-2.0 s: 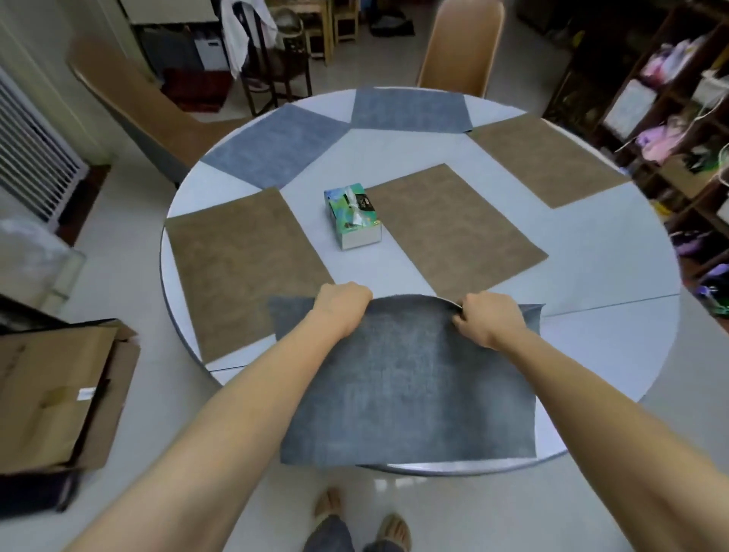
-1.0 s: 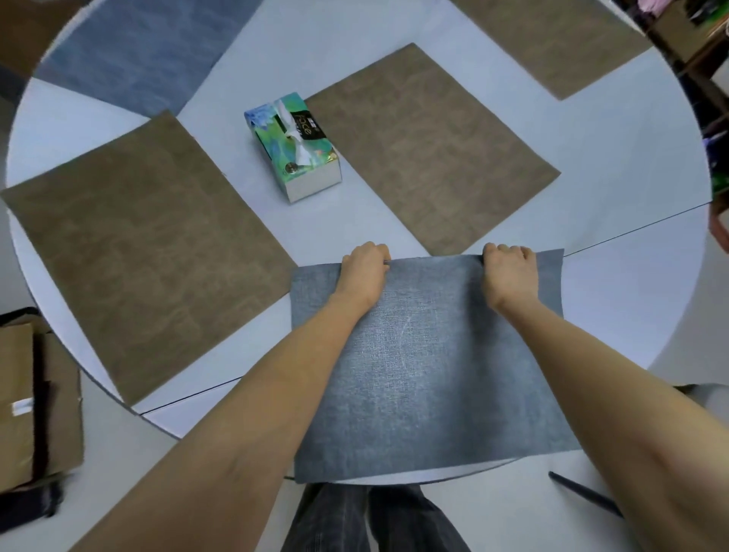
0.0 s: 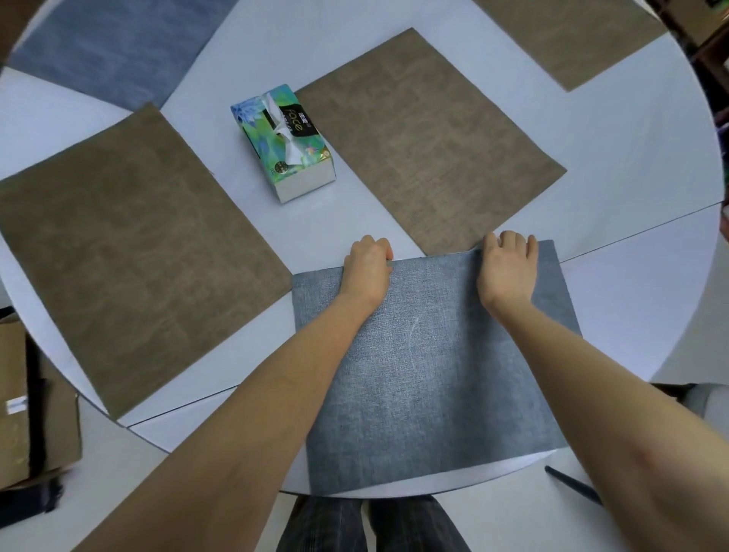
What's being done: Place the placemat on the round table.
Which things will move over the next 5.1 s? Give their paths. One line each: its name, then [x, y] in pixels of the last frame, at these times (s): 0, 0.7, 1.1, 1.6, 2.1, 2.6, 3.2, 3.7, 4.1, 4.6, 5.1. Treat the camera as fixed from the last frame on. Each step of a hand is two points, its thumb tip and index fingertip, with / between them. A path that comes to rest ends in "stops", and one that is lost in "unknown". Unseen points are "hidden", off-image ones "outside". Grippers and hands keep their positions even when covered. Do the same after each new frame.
grey-blue placemat: [437, 363] [446, 353] [452, 346] [445, 348] stops
left hand: [385, 265]/[386, 257] [355, 360]/[327, 309] [355, 424]/[323, 362] [355, 428]/[320, 369] [355, 427]/[319, 365] [526, 410]/[502, 330] [576, 399]/[526, 327] [532, 371]/[503, 334] [440, 397]/[400, 364] [435, 404]/[397, 365] [369, 446]/[338, 404]
right hand: [500, 258]/[494, 245] [387, 350]/[396, 309] [400, 394]/[420, 348] [397, 396]/[414, 347] [395, 396]/[412, 347] [553, 362]/[568, 349] [594, 368]/[595, 376] [581, 364]/[588, 348] [457, 399]/[448, 355] [499, 399]/[513, 356] [414, 408]/[417, 363]

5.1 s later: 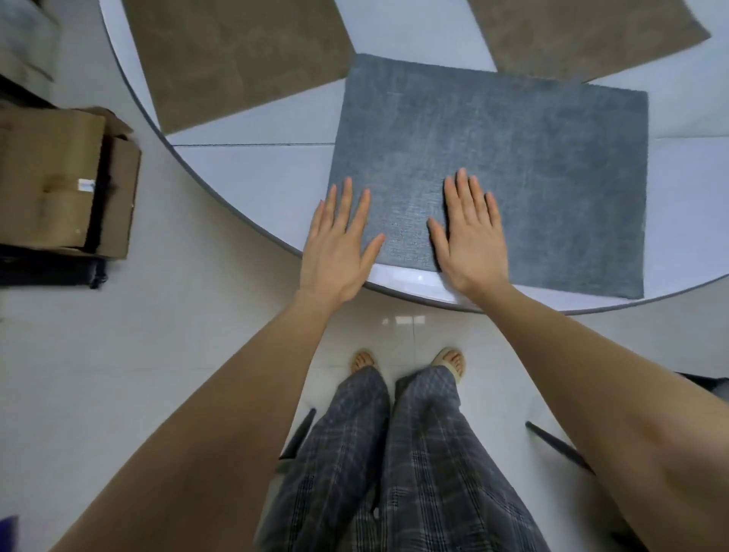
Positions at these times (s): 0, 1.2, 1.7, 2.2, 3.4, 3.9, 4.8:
brown placemat: [581, 25] [581, 25] [581, 25] [581, 25] [581, 25] outside outside
left hand: [379, 234]/[362, 190] [415, 83]/[372, 53] [520, 118]/[493, 74] [541, 143]/[498, 73] [539, 139]/[501, 70] [541, 139]/[502, 67] outside
right hand: [435, 217]/[454, 178] [468, 113]/[473, 74] [585, 120]/[602, 87] [635, 34]/[624, 47] [525, 108]/[512, 74] [567, 57]/[588, 33] outside

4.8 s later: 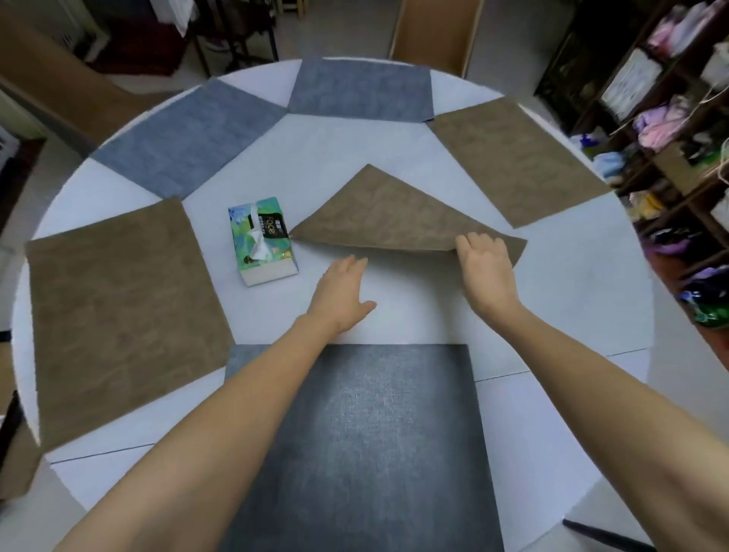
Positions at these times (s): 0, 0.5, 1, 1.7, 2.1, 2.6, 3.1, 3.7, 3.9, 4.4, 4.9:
brown placemat: [399, 219] [469, 245] [491, 245] [518, 187] [541, 290] [540, 303] [553, 310] [559, 310] [561, 311] [566, 310] [571, 311]
left hand: [374, 301]/[361, 255] [460, 250]/[440, 256] [478, 250]/[467, 245] [564, 234]/[553, 227] [592, 363]/[569, 350] [594, 391]/[568, 373] [617, 412]/[585, 384] [622, 414]/[589, 382] [624, 414]/[593, 383] [626, 416]/[596, 384] [630, 415]/[600, 383]
right hand: [490, 279]/[466, 262] [576, 219]/[574, 218] [574, 210]/[575, 210] [619, 140]/[589, 139] [622, 247]/[592, 264] [626, 283]/[599, 283] [640, 291]/[613, 290] [649, 291]/[621, 290] [650, 296]/[623, 292] [654, 299]/[631, 296] [659, 298]/[636, 296]

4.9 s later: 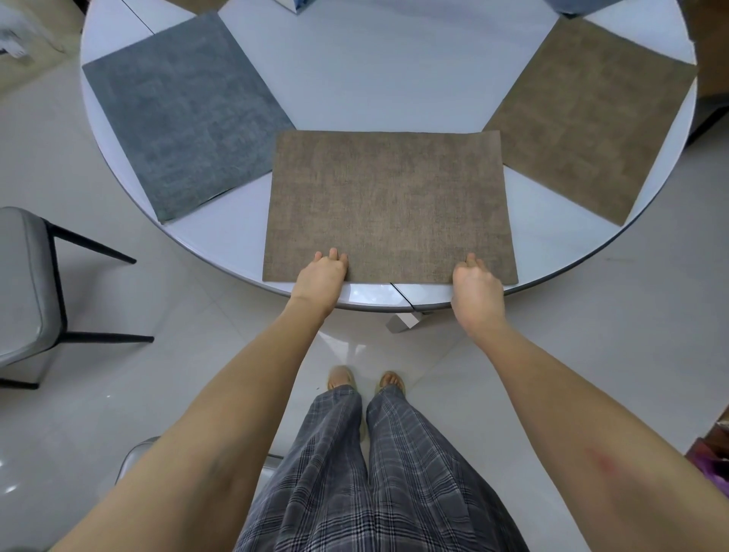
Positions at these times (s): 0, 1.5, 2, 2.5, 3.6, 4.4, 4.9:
left hand: [314, 281]/[337, 259] [335, 279]/[337, 264] [369, 251]/[356, 229] [389, 199]/[377, 191] [397, 170]/[393, 144] [307, 160]/[283, 133] [312, 228]/[302, 206]
right hand: [475, 293]/[467, 278] [464, 292]/[464, 282] [395, 247]/[401, 218] [477, 220]/[501, 192] [466, 153]/[497, 133] [369, 170]/[389, 146] [374, 174]/[389, 151]

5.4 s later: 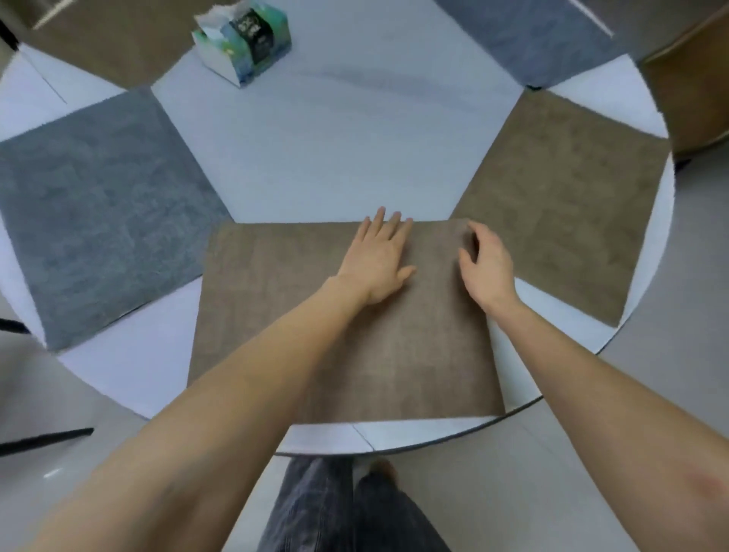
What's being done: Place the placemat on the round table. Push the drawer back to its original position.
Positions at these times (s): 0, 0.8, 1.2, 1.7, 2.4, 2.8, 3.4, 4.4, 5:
left hand: [413, 262]/[407, 211] [442, 297]/[432, 214] [442, 297]/[432, 213] [442, 297]/[432, 213] [441, 297]/[430, 212] [440, 298]/[429, 212] [524, 243]/[512, 224] outside outside
right hand: [463, 250]/[470, 223] [465, 222]/[462, 205] [467, 217]/[467, 210] [458, 215]/[458, 214] [449, 229]/[461, 199] [464, 231]/[481, 206] [608, 263]/[601, 276] outside outside

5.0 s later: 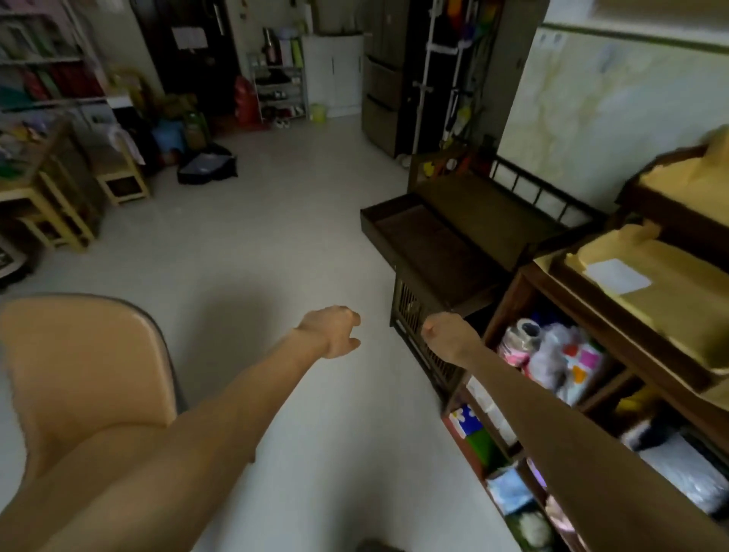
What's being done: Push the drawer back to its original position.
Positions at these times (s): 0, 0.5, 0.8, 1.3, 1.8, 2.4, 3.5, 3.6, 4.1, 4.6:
dark wooden drawer: [431, 250] [431, 250] [430, 250] [430, 253] [444, 250] [442, 253] [452, 257] stops
left hand: [359, 336]/[358, 314] [364, 239]/[357, 226] [379, 229]/[369, 234] [396, 226]/[394, 235] [419, 217]/[417, 227] [420, 219]/[420, 226] [436, 208]/[432, 227] [436, 209]/[435, 228] [440, 205]/[436, 215] [442, 202]/[438, 215]
right hand: [425, 327]/[430, 335] [399, 254]/[406, 252] [394, 256]/[403, 253] [400, 247]/[403, 251] [424, 233]/[430, 237] [427, 238]/[432, 242] [461, 240]/[457, 258] [464, 238]/[460, 251] [470, 230]/[465, 237] [472, 228]/[467, 239]

